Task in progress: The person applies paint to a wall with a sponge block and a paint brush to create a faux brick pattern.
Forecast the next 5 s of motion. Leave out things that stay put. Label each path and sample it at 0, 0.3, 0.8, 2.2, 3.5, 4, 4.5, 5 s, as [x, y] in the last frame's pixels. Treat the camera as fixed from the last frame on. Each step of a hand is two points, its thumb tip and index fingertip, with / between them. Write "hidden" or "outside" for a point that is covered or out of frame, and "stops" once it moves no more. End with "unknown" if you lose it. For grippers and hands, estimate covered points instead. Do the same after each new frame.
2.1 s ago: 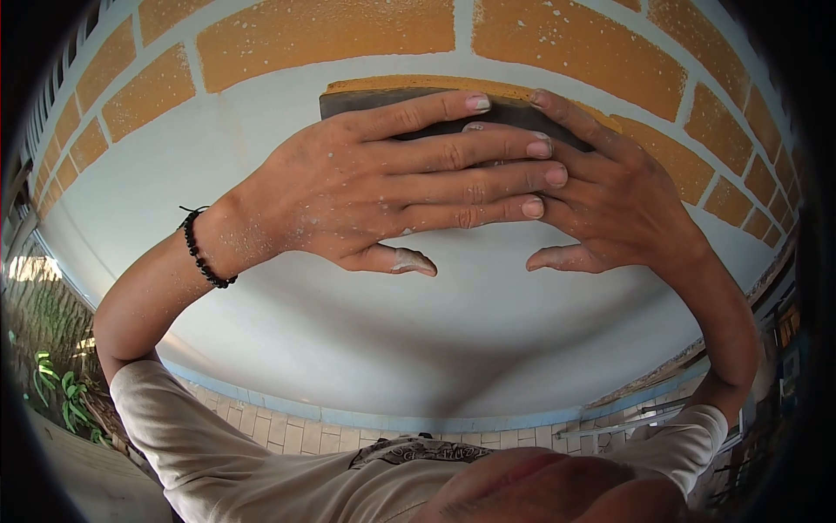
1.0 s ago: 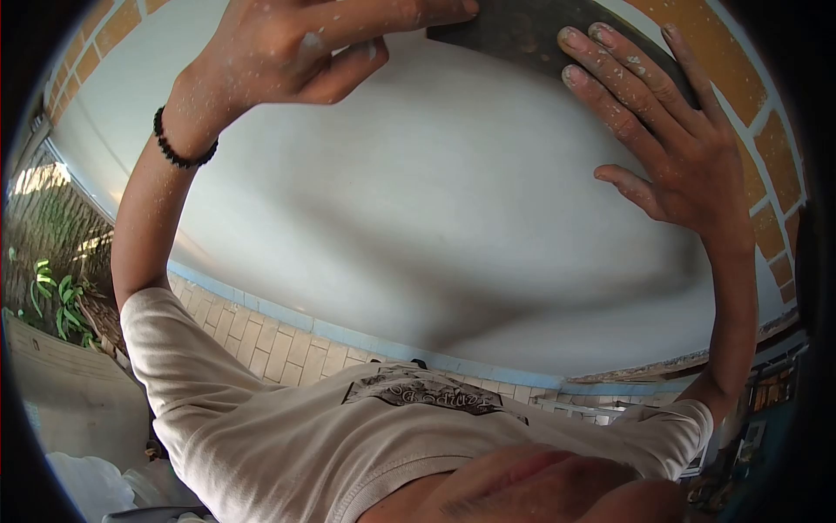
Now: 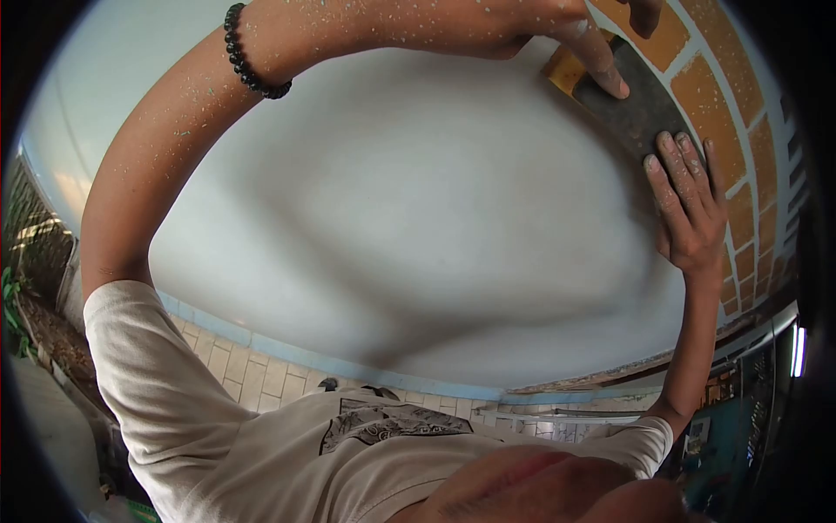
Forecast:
yellow sponge block with dark backing: [627, 107] [625, 105] [622, 101] [661, 161] [617, 318] [568, 119] outside outside
left hand: [565, 34]/[606, 85] [591, 69]/[611, 88] [573, 71]/[590, 79] [605, 120]/[637, 113] [532, 323]/[593, 347] [283, 89]/[347, 4] outside outside
right hand: [671, 186]/[643, 156] [670, 186]/[643, 158] [665, 183]/[634, 151] [685, 220]/[712, 204] [620, 333]/[655, 343] [589, 214]/[724, 239] [495, 84]/[638, 103] [507, 74]/[630, 107]

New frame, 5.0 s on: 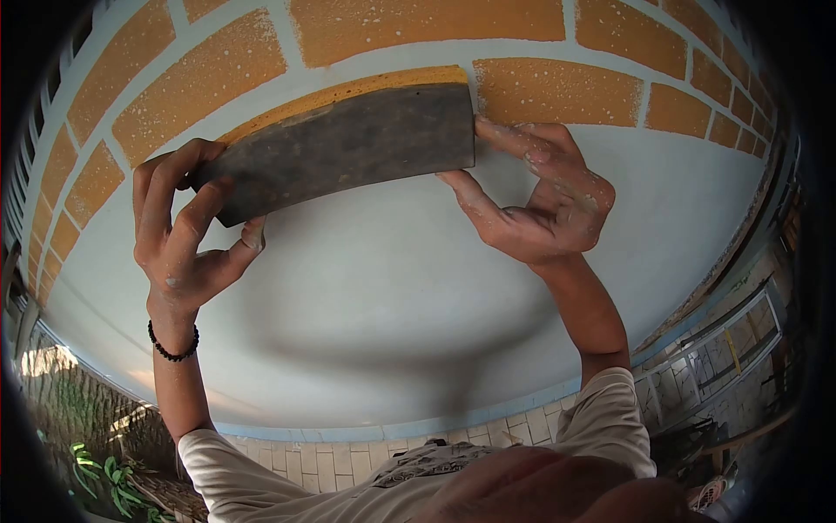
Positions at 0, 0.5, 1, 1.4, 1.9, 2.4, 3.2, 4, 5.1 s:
yellow sponge block with dark backing: [340, 141] [340, 135] [335, 135] [334, 138] [302, 149] [293, 149] [306, 136] [311, 132] [302, 130]
left hand: [244, 202]/[224, 178] [241, 204]/[236, 176] [240, 210]/[250, 174] [242, 212]/[254, 174] [254, 216]/[250, 180] [259, 200]/[255, 169] [332, 263]/[384, 172] [323, 241]/[347, 166] [328, 239]/[343, 160]
right hand: [441, 172]/[534, 152] [445, 166]/[533, 148] [452, 165]/[452, 122] [432, 172]/[447, 124] [434, 154]/[381, 143] [408, 166]/[373, 150] [429, 164]/[414, 150] [355, 218]/[272, 219] [377, 237]/[261, 211]

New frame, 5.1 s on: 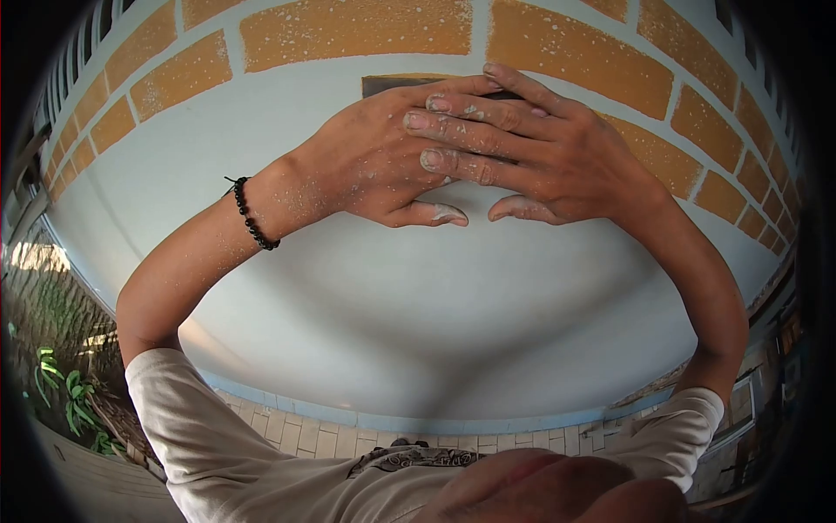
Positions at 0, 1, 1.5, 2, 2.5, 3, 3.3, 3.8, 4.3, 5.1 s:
yellow sponge block with dark backing: [477, 111] [469, 109] [470, 110] [480, 125] [461, 128] [460, 126] [450, 118] [452, 114] [455, 114] [444, 119]
left hand: [462, 211]/[500, 150] [457, 216]/[492, 146] [459, 200]/[492, 160] [295, 107]/[317, 54] [252, 163]/[268, 132] [289, 219]/[288, 182] [399, 272]/[421, 227] [445, 227]/[437, 160] [446, 211]/[436, 154] [494, 250]/[472, 178]
right hand: [500, 223]/[425, 163] [498, 219]/[424, 156] [513, 166]/[506, 147] [533, 168]/[537, 135] [531, 166]/[525, 135] [529, 162]/[522, 135] [524, 166]/[514, 136] [521, 167]/[518, 135] [515, 161]/[510, 128] [523, 166]/[516, 130]

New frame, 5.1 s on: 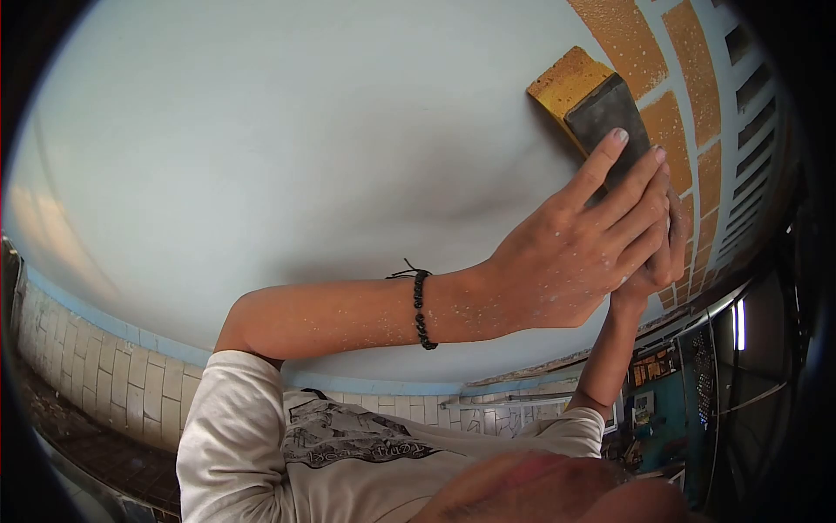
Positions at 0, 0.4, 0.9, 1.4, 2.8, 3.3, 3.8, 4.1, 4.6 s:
yellow sponge block with dark backing: [606, 133] [607, 134] [634, 171] [651, 213] [721, 295] [682, 285] [589, 44] [567, 43] [589, 46]
left hand: [621, 260]/[641, 208] [596, 225]/[622, 192] [632, 204]/[633, 194] [635, 223]/[658, 225] [697, 332]/[750, 347] [634, 354]/[712, 332] [460, 37]/[644, 107] [453, 37]/[611, 103] [495, 46]/[634, 124]
right hand: [622, 198]/[645, 181] [626, 213]/[650, 188] [636, 225]/[658, 199] [666, 326]/[686, 320] [531, 358]/[533, 356] [512, 365]/[515, 362] [474, 351]/[476, 346] [487, 350]/[505, 337] [471, 372]/[485, 363]

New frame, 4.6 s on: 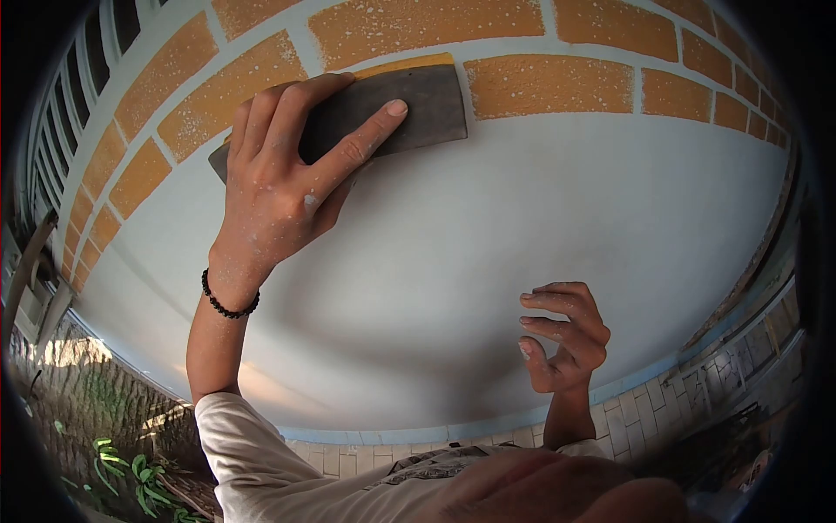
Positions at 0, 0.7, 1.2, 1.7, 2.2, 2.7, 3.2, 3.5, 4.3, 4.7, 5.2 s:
yellow sponge block with dark backing: [347, 118] [347, 124] [353, 124] [354, 123] [353, 123] [340, 127] [335, 130] [328, 131] [316, 127] [312, 123] [307, 124]
left hand: [338, 161]/[399, 116] [342, 164]/[403, 123] [349, 164]/[414, 123] [351, 164]/[411, 124] [352, 162]/[410, 122] [350, 159]/[404, 120] [353, 161]/[383, 127] [349, 179]/[388, 149] [351, 185]/[358, 170] [347, 210]/[367, 167] [352, 206]/[364, 156]
right hand: [522, 336]/[525, 323] [540, 346]/[544, 336] [541, 344]/[545, 334] [542, 340]/[545, 331] [544, 334]/[549, 325] [468, 223]/[472, 216] [423, 147]/[402, 134] [432, 142]/[399, 129] [383, 230]/[315, 200] [386, 235]/[317, 194] [386, 229]/[320, 186]

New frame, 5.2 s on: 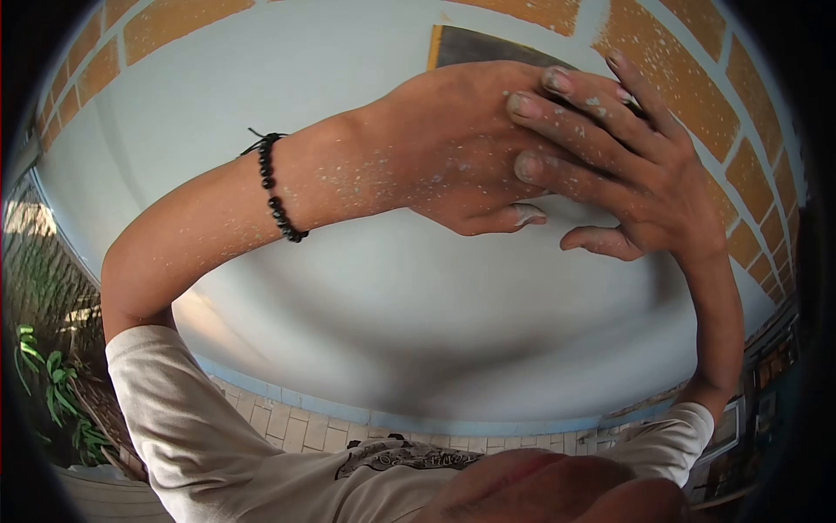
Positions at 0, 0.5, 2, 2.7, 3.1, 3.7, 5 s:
yellow sponge block with dark backing: [538, 78] [524, 72] [606, 114] [617, 119] [642, 158] [639, 147] [132, 386]
left hand: [529, 209]/[577, 165] [537, 214]/[586, 160] [566, 223]/[599, 160] [560, 216]/[597, 156] [604, 196]/[677, 217] [581, 147]/[655, 189] [191, 454]/[91, 470]
right hand: [564, 262]/[516, 164] [558, 250]/[511, 155] [593, 238]/[569, 185] [590, 237]/[580, 177] [564, 455]/[576, 408] [505, 423]/[506, 412] [544, 405]/[543, 395]

